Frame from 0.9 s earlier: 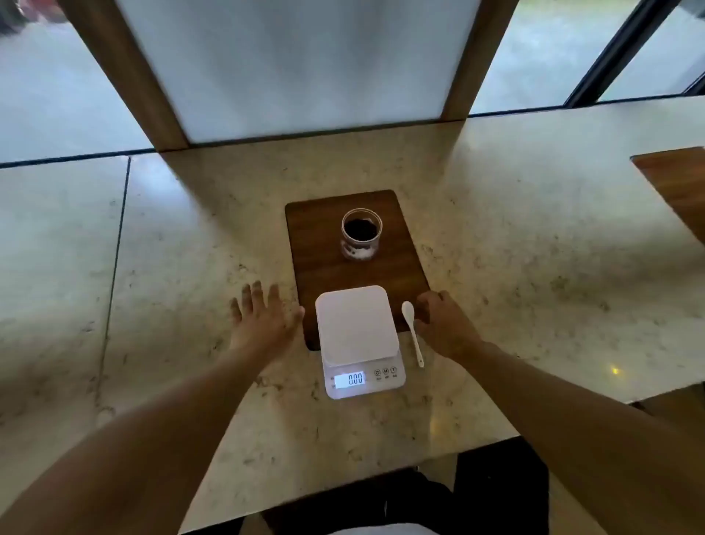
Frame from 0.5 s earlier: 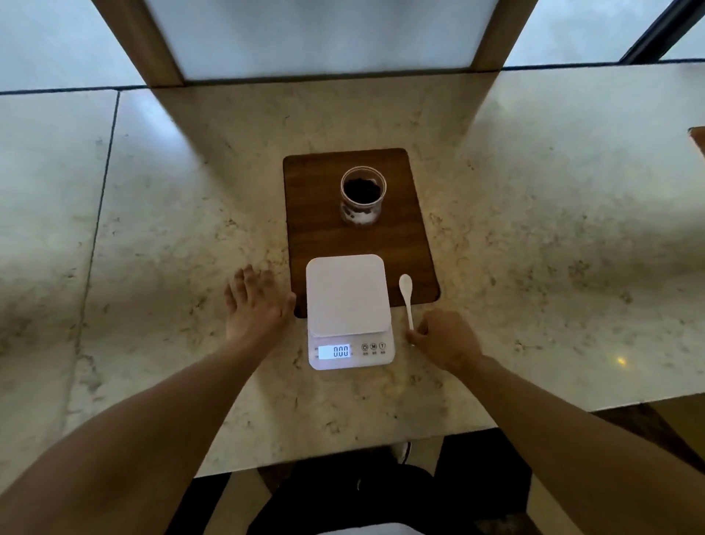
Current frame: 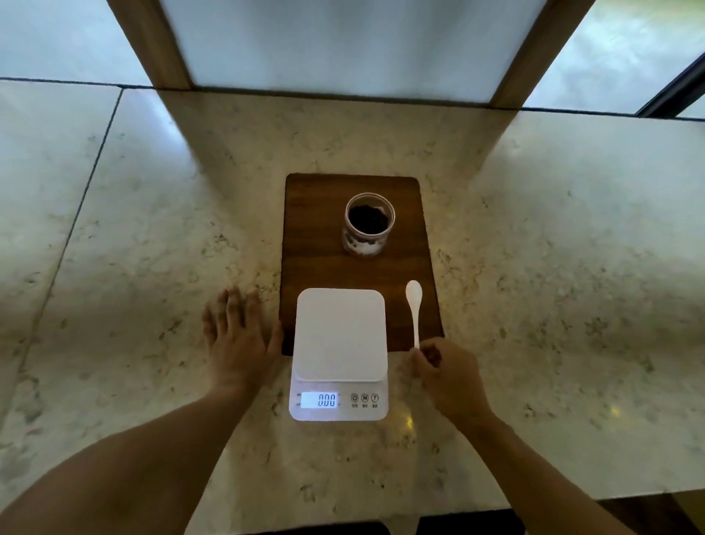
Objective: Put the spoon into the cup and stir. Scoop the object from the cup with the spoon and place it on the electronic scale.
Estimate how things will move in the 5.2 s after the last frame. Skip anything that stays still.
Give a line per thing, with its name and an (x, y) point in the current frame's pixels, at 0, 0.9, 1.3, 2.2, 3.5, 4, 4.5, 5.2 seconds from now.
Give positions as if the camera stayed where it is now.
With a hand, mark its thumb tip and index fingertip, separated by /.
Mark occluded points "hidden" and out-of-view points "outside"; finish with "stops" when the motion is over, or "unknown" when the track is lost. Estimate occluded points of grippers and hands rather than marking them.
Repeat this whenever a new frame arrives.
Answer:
white plastic spoon: (415, 314) (386, 218) (384, 224) (384, 226) (389, 247) (364, 322) (363, 323) (396, 219)
spoonful of coffee beans: hidden hidden (373, 219) (369, 220) (368, 236) (340, 316) (339, 337) (339, 337)
right hand: (412, 348)/(412, 359) (402, 225)/(404, 231) (400, 221)/(397, 232) (402, 225)/(392, 233) (417, 252)/(408, 262) (391, 325)/(385, 335) (395, 333)/(387, 334) (419, 228)/(418, 232)

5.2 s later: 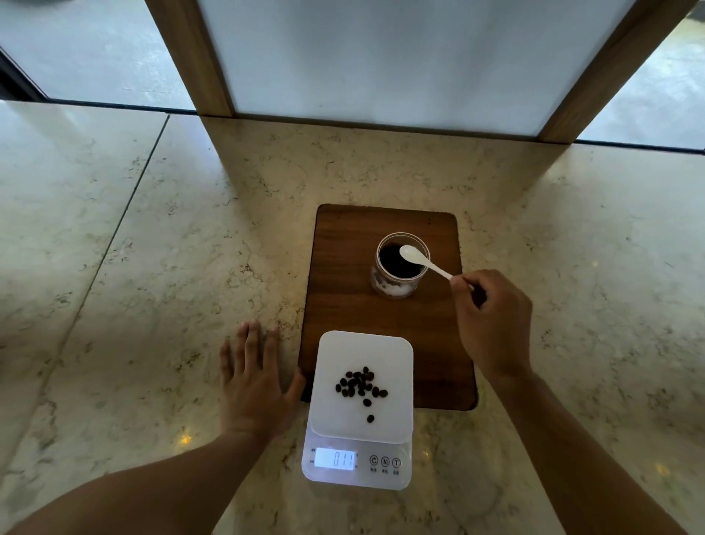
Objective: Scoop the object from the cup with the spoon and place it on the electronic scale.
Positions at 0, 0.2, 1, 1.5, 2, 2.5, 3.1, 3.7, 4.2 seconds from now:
white plastic spoon: (432, 266) (426, 260) (413, 270) (414, 269) (416, 267) (428, 273) (405, 354) (402, 370) (404, 370)
spoonful of coffee beans: hidden hidden hidden (396, 259) (395, 254) (407, 258) (379, 341) (370, 363) (359, 369)
right hand: (458, 278)/(456, 282) (443, 269)/(444, 273) (430, 266)/(424, 279) (433, 271)/(428, 279) (438, 273)/(431, 279) (456, 283)/(448, 291) (441, 361)/(433, 371) (434, 389)/(429, 391) (435, 394)/(429, 390)

